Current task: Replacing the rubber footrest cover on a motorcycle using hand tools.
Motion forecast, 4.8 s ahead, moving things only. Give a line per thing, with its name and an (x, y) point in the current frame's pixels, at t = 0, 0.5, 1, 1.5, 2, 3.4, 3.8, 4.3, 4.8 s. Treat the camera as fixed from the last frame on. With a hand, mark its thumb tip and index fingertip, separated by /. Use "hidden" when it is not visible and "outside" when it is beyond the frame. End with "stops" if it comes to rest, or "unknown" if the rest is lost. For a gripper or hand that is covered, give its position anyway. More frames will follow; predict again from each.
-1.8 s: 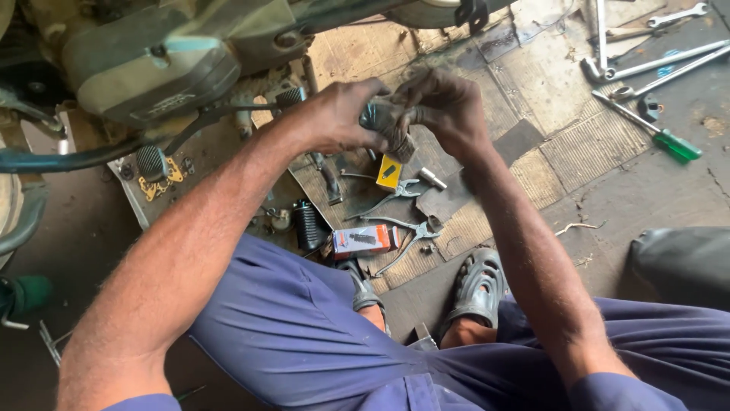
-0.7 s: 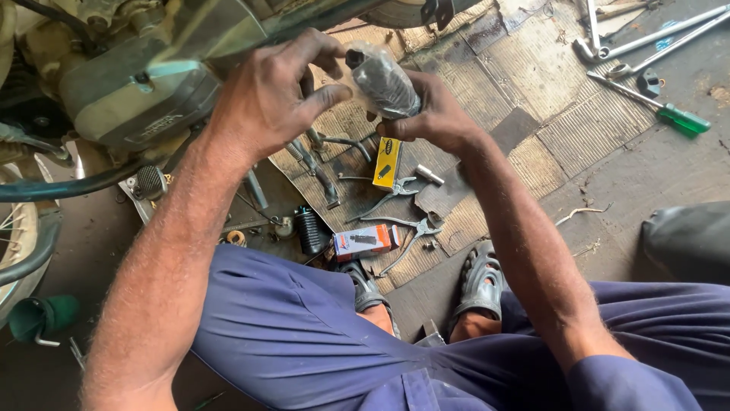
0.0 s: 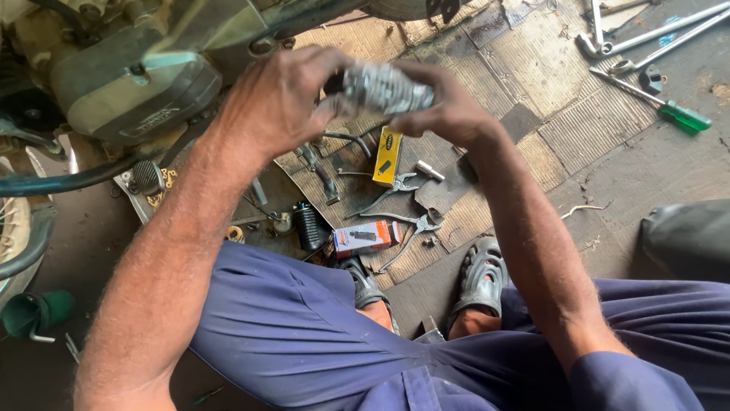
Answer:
black ribbed rubber footrest: (379, 89) (386, 58) (377, 60) (395, 48) (372, 71) (371, 86) (340, 83) (334, 92) (330, 107)
clear plastic wrapper: (384, 89) (393, 54) (384, 65) (419, 76) (504, 78) (662, 24) stops
steel pivot pin: hidden hidden hidden hidden hidden (381, 40) (366, 40) (362, 53) (354, 66)
small metal washer: hidden hidden hidden hidden hidden hidden hidden (367, 55) (358, 68)
left hand: (352, 113)/(346, 70) (369, 88)/(348, 60) (374, 77)/(363, 46) (362, 48)/(351, 16) (339, 24)/(339, 27) (354, 57)/(354, 52) (353, 65)/(343, 39) (340, 69)/(342, 42) (345, 60)/(341, 49)
right hand: (399, 131)/(379, 83) (446, 34)/(414, 17) (419, 56)/(399, 53) (448, 74)/(437, 73) (433, 63)/(414, 59) (342, 109)/(388, 41) (368, 91)/(382, 43) (372, 76)/(371, 52) (370, 73)/(367, 55)

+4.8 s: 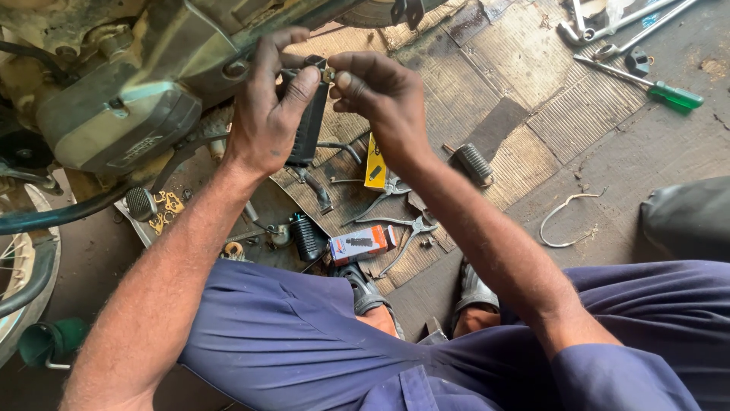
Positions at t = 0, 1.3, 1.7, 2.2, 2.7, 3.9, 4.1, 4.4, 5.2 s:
black ribbed rubber footrest: (305, 116) (302, 121) (304, 124) (313, 123) (309, 122) (322, 116) (321, 112) (324, 116) (319, 119)
left hand: (313, 70)/(310, 58) (311, 73)/(315, 64) (316, 78)/(320, 63) (326, 84)/(323, 66) (314, 75)/(313, 67) (328, 83)/(324, 75) (324, 76)/(316, 68) (326, 80)/(320, 79) (313, 76)/(304, 71)
right hand: (341, 79)/(336, 62) (326, 87)/(326, 74) (335, 79)/(333, 79) (340, 75)/(338, 80) (338, 78)/(327, 69) (338, 77)/(334, 71) (334, 76)/(333, 66) (341, 75)/(339, 64) (335, 77)/(333, 69)

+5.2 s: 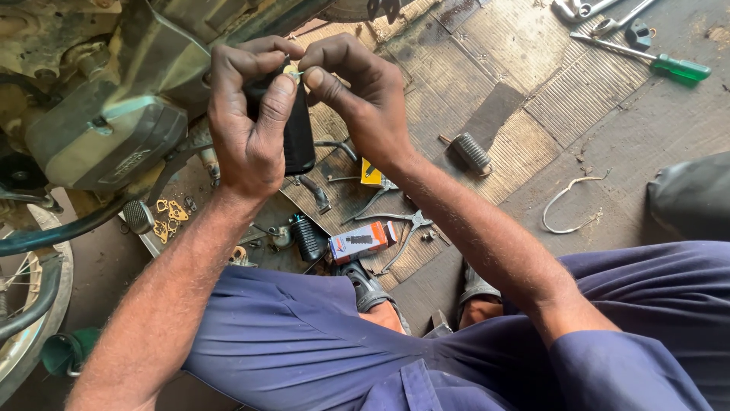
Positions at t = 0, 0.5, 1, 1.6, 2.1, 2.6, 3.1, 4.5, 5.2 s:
black ribbed rubber footrest: (295, 123) (302, 126) (303, 124) (292, 138) (294, 138) (300, 135) (303, 132) (299, 122) (308, 118)
small metal washer: (291, 72) (298, 76) (300, 77) (292, 88) (294, 88) (294, 86) (293, 75) hidden hidden
left hand: (284, 80)/(275, 75) (294, 85)/(280, 58) (296, 87)/(288, 69) (285, 94)/(273, 69) (282, 96)/(280, 77) (290, 91)/(283, 88) (291, 82)/(280, 85) (287, 67)/(276, 58) (286, 89)/(288, 60)
right hand: (309, 78)/(307, 70) (312, 74)/(314, 68) (314, 67)/(310, 58) (303, 85)/(311, 68) (307, 85)/(309, 76) (307, 82)/(314, 75) (311, 77)/(316, 75) (285, 116)/(299, 63) (300, 119)/(305, 66)

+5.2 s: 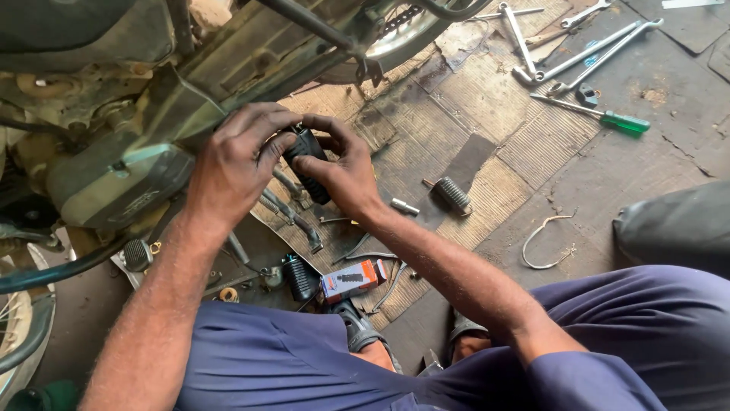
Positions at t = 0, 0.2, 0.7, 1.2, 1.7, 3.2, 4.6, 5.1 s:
black ribbed rubber footrest: (308, 162) (308, 169) (306, 172) (320, 177) (322, 157) (288, 155) (317, 123) (339, 119)
steel pivot pin: hidden hidden hidden hidden hidden hidden (310, 86) (292, 99)
left hand: (290, 139)/(292, 115) (287, 144)/(291, 129) (290, 132)/(289, 125) (332, 170)/(331, 164) (336, 163)/(298, 117) (278, 128)/(262, 106) (306, 110)/(293, 92) (287, 105)/(290, 96)
right hand: (300, 163)/(305, 119) (301, 171)/(301, 126) (314, 147)/(296, 135) (335, 126)/(305, 137) (343, 122)/(317, 127) (310, 145)/(293, 172) (305, 161)/(329, 88) (320, 143)/(357, 83)

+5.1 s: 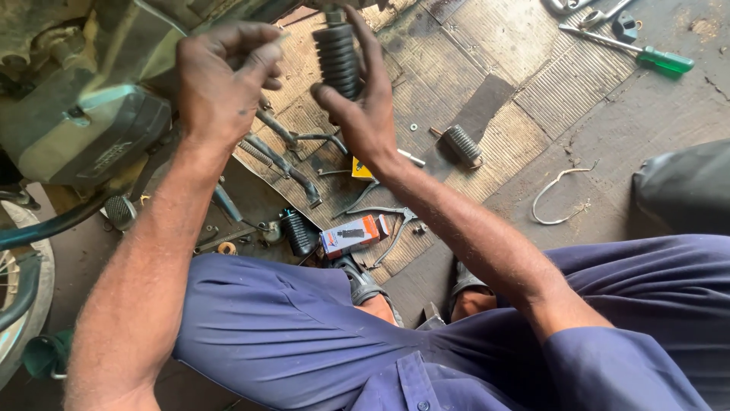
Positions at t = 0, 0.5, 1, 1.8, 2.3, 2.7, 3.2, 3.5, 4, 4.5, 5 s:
black ribbed rubber footrest: (338, 62) (345, 86) (349, 83) (352, 71) (361, 53) (367, 48) (381, 28) (379, 62) (373, 86) (376, 72) (390, 83)
steel pivot pin: (281, 38) (326, 17) outside (366, 3) outside outside outside outside outside outside (360, 7)
left hand: (275, 46)/(277, 34) outside (351, 10)/outside (349, 11)/outside outside outside outside outside outside outside (348, 10)/outside
right hand: (317, 92)/(357, 14) (323, 102)/(367, 55) (329, 100)/(373, 51) (332, 91)/(376, 38) (342, 78)/(384, 17) (390, 31)/(383, 8) (417, 14)/(388, 12) (422, 38)/(370, 54) (404, 74)/(374, 83) (435, 71)/(382, 59) (454, 64)/(404, 49)

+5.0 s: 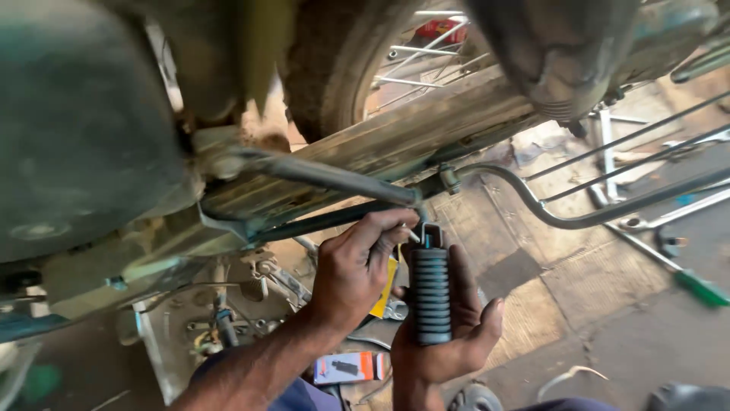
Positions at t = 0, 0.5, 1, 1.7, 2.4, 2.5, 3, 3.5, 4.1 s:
black ribbed rubber footrest: (430, 291) (447, 311) (462, 372) (424, 324) (433, 333) (434, 329) (398, 327) (398, 332) (396, 314)
steel pivot pin: (413, 235) hidden hidden hidden (411, 269) (412, 266) (382, 264) (375, 271) (374, 257)
left hand: (400, 231)/(407, 215) (381, 252)/(381, 234) (362, 268)/(356, 241) (368, 266)/(362, 252) (398, 267)/(400, 260) (398, 262)/(403, 253) (370, 266)/(375, 255) (345, 275)/(372, 253) (344, 265)/(371, 241)
right hand: (502, 306)/(452, 248) (515, 324)/(462, 257) (518, 353)/(474, 286) (479, 353)/(454, 278) (481, 358)/(461, 286) (483, 358)/(462, 288) (432, 339)/(418, 288) (430, 339)/(412, 292) (403, 310)/(411, 259)

